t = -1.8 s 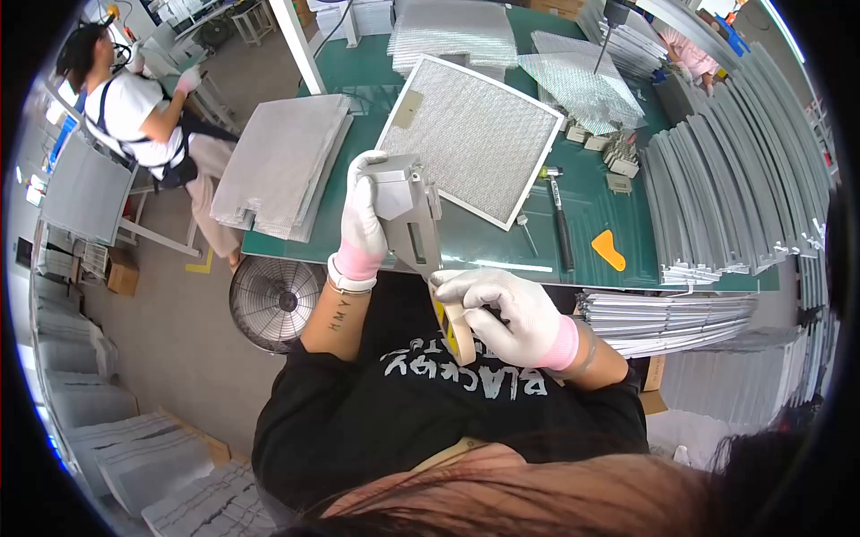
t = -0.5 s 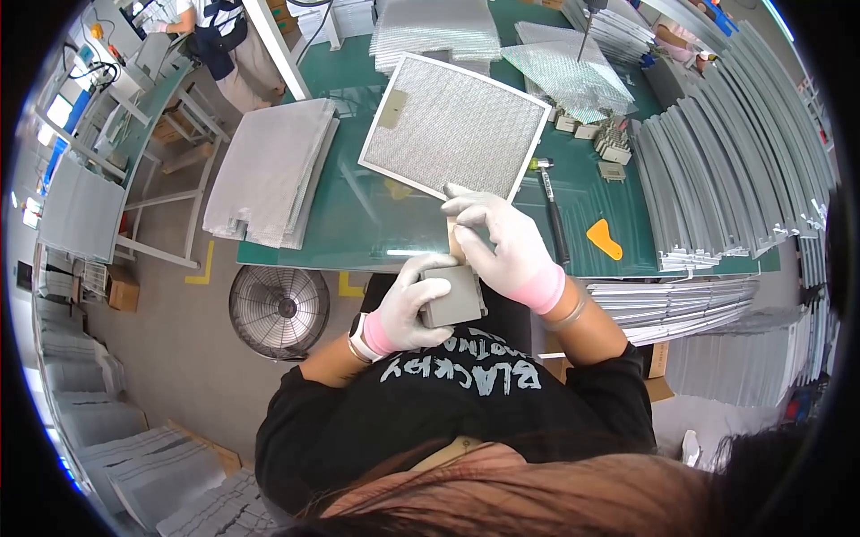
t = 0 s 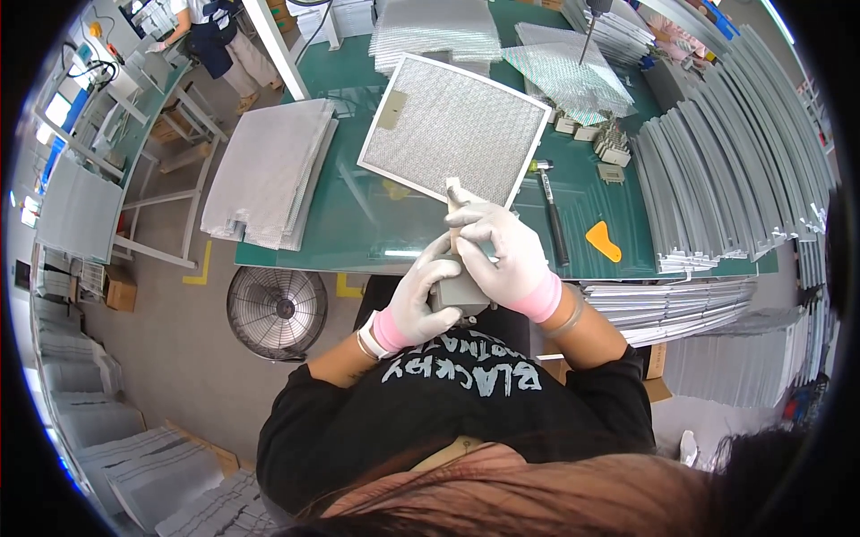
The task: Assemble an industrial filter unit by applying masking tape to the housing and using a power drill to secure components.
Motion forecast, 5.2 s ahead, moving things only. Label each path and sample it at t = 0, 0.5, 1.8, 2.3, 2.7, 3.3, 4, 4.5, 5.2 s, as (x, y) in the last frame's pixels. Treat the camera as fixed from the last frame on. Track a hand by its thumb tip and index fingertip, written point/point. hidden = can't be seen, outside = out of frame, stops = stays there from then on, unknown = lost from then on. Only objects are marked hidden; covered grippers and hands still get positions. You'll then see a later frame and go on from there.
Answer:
gray plastic housing: (458, 290) (458, 272) (458, 275) (454, 270) (450, 269) (456, 285) (448, 274) (448, 283) (451, 275)
masking tape roll: (454, 215) (448, 197) (466, 204) (451, 201) (446, 201) (460, 213) (455, 209) (464, 217) (463, 224)
left hand: (459, 315)/(460, 266) (460, 301)/(454, 254) (449, 298)/(455, 252) (450, 288)/(450, 243) (445, 291)/(443, 247) (451, 302)/(457, 263) (438, 291)/(444, 248) (437, 303)/(443, 263) (440, 289)/(450, 254)
right hand: (464, 240)/(467, 239) (488, 254)/(490, 251) (492, 261)/(495, 261) (493, 258)/(495, 254) (503, 240)/(501, 235) (494, 213)/(488, 211) (508, 229)/(505, 226) (522, 206)/(515, 204) (507, 242)/(503, 238)

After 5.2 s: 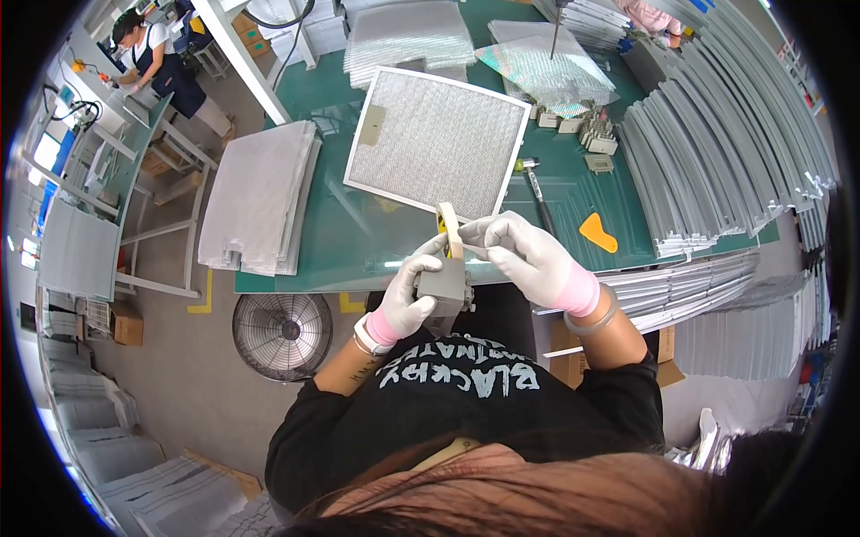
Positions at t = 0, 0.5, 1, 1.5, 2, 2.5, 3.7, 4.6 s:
gray plastic housing: (443, 286) (452, 288) (458, 289) (461, 292) (461, 291) (463, 290) (461, 275) (463, 266)
masking tape roll: (450, 235) (485, 266) (468, 254) (468, 248) (465, 241) (461, 228) (469, 217) (467, 209)
left hand: (434, 301)/(442, 265) (445, 304)/(449, 266) (453, 306)/(454, 268) (456, 307)/(458, 268) (455, 302)/(457, 266) (457, 297)/(461, 264) (458, 271)/(459, 240) (460, 252)/(457, 223)
right hand: (494, 249)/(490, 245) (490, 237)/(487, 230) (488, 243)/(488, 233) (486, 230)/(484, 222) (479, 216)/(481, 209) (495, 198)/(496, 192) (497, 237)/(496, 228) (492, 268)/(490, 261)

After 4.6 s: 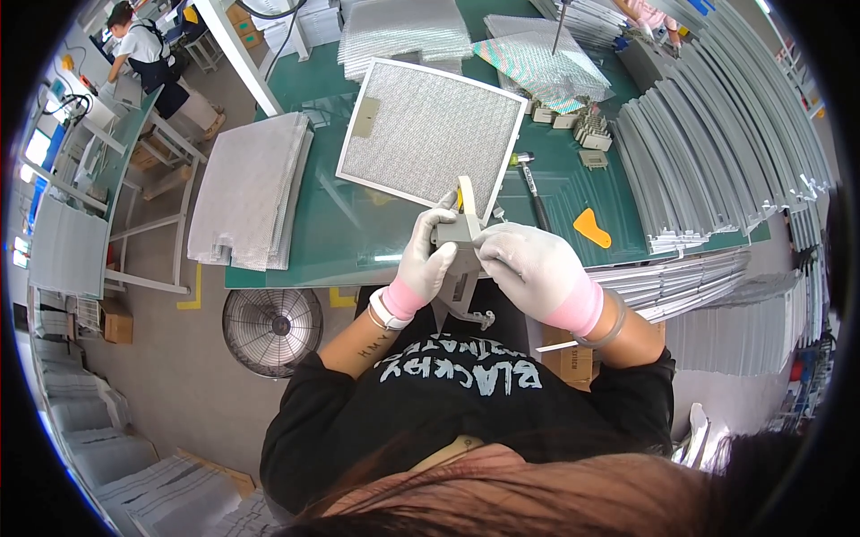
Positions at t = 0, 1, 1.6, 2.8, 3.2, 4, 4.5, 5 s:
gray plastic housing: (460, 260) (454, 248) (459, 245) (459, 257) (461, 260) (451, 269) (426, 275) (390, 256)
masking tape roll: (465, 203) (451, 192) (458, 187) (467, 194) (475, 203) (483, 221) (482, 244) (464, 261)
left hand: (457, 246)/(453, 217) (449, 255)/(444, 220) (453, 242)/(450, 210) (449, 231)/(450, 204) (451, 239)/(455, 213) (423, 260)/(444, 231) (379, 270)/(415, 235) (340, 237)/(382, 214)
right hand: (491, 262)/(490, 256) (488, 294)/(490, 282) (493, 286)/(486, 272) (479, 264)/(470, 224) (484, 268)/(472, 235) (512, 255)/(501, 198) (487, 218)/(479, 198) (478, 244)/(455, 229)

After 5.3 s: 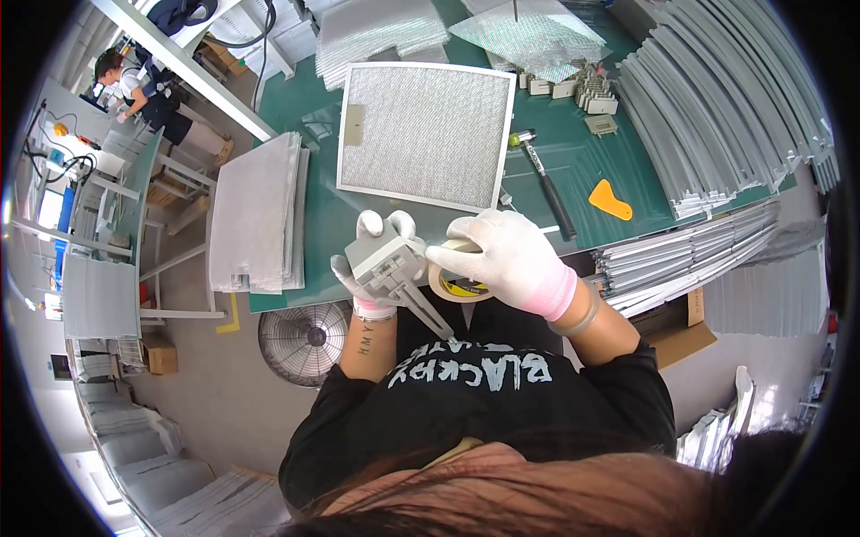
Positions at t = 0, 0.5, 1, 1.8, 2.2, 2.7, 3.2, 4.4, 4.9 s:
gray plastic housing: (391, 270) (405, 280) (409, 295) (413, 288) (415, 291) (418, 293) (430, 297) (402, 290) (405, 294)
masking tape roll: (462, 271) (477, 290) (479, 307) (480, 304) (489, 303) (494, 313) (507, 321) (551, 210) (551, 210)
left hand: (331, 256)/(374, 230) (352, 263)/(401, 242) (351, 280)/(400, 264) (358, 280)/(423, 250) (358, 284)/(424, 252) (364, 285)/(430, 257) (379, 288)/(442, 258) (346, 283)/(407, 249) (355, 305)/(410, 254)
right hand: (471, 263)/(437, 251) (484, 278)/(447, 273) (484, 295)/(448, 291) (475, 287)/(465, 281) (462, 300)/(467, 296) (463, 296)/(487, 305) (470, 303)/(494, 307) (489, 271)/(479, 254) (467, 330)/(437, 292)

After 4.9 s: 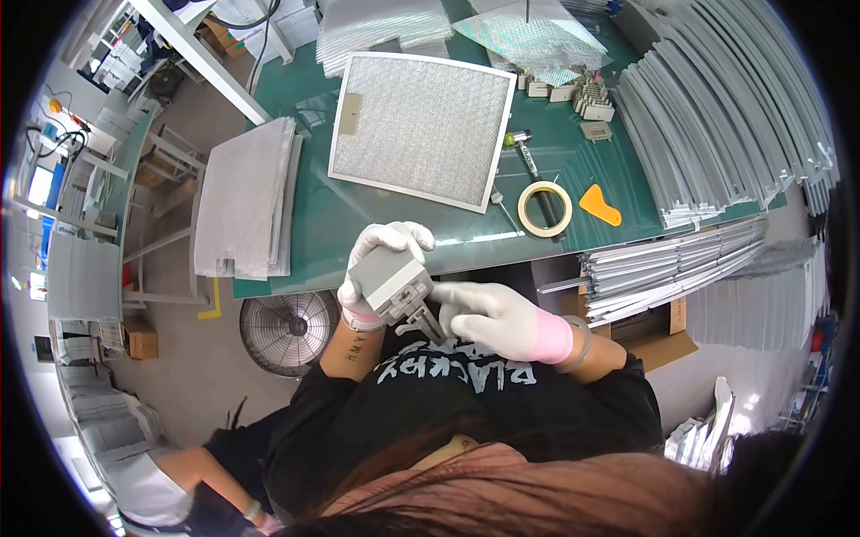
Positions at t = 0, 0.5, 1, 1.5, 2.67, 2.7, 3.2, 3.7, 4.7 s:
gray plastic housing: (395, 286) (403, 284) (425, 272) (440, 260) (463, 261) (463, 261) (460, 265) (453, 262) (468, 280)
left hand: (344, 295)/(402, 245) (353, 288)/(412, 244) (381, 263)/(415, 223) (425, 277)/(425, 212) (451, 271)/(450, 234) (452, 272)/(451, 236) (458, 290)/(464, 236) (449, 285)/(448, 216) (461, 298)/(473, 248)
right hand: (455, 325)/(427, 286) (469, 302)/(443, 276) (451, 317)/(443, 267) (450, 280)/(442, 245) (473, 264)/(457, 229) (473, 265)/(457, 229) (480, 269)/(458, 235) (472, 276)/(460, 238) (499, 249)/(458, 240)

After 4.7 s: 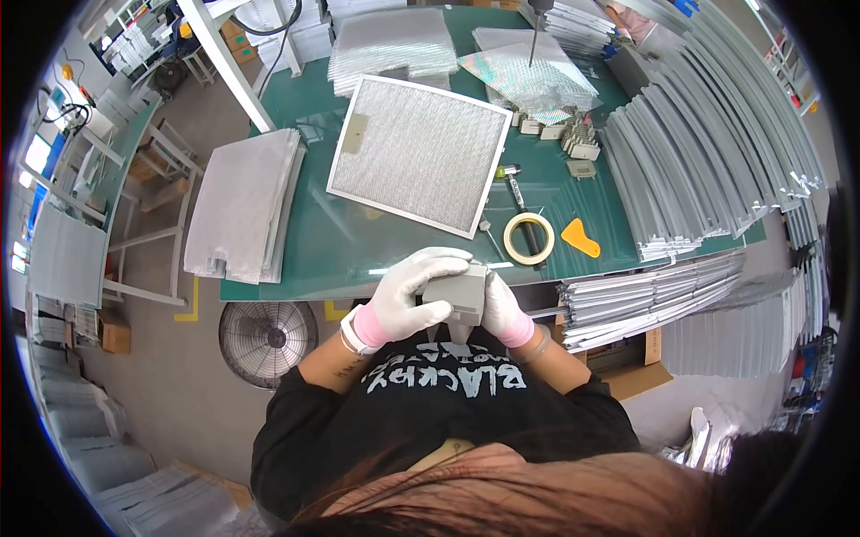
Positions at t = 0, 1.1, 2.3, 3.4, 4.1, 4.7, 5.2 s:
gray plastic housing: (457, 297) (486, 296) (434, 264) (458, 267) (464, 281) (465, 280) (426, 264)
left hand: (452, 310)/(464, 266) (485, 324)/(490, 267) (402, 227)/(430, 206) (458, 300)/(429, 207) (465, 313)/(445, 217) (473, 311)/(443, 211) (433, 292)/(411, 233)
right hand: (487, 270)/(447, 261) (448, 323)/(438, 283) (462, 280)/(463, 242) (472, 291)/(473, 222) (471, 310)/(467, 241) (494, 296)/(491, 233) (559, 219)/(558, 202)

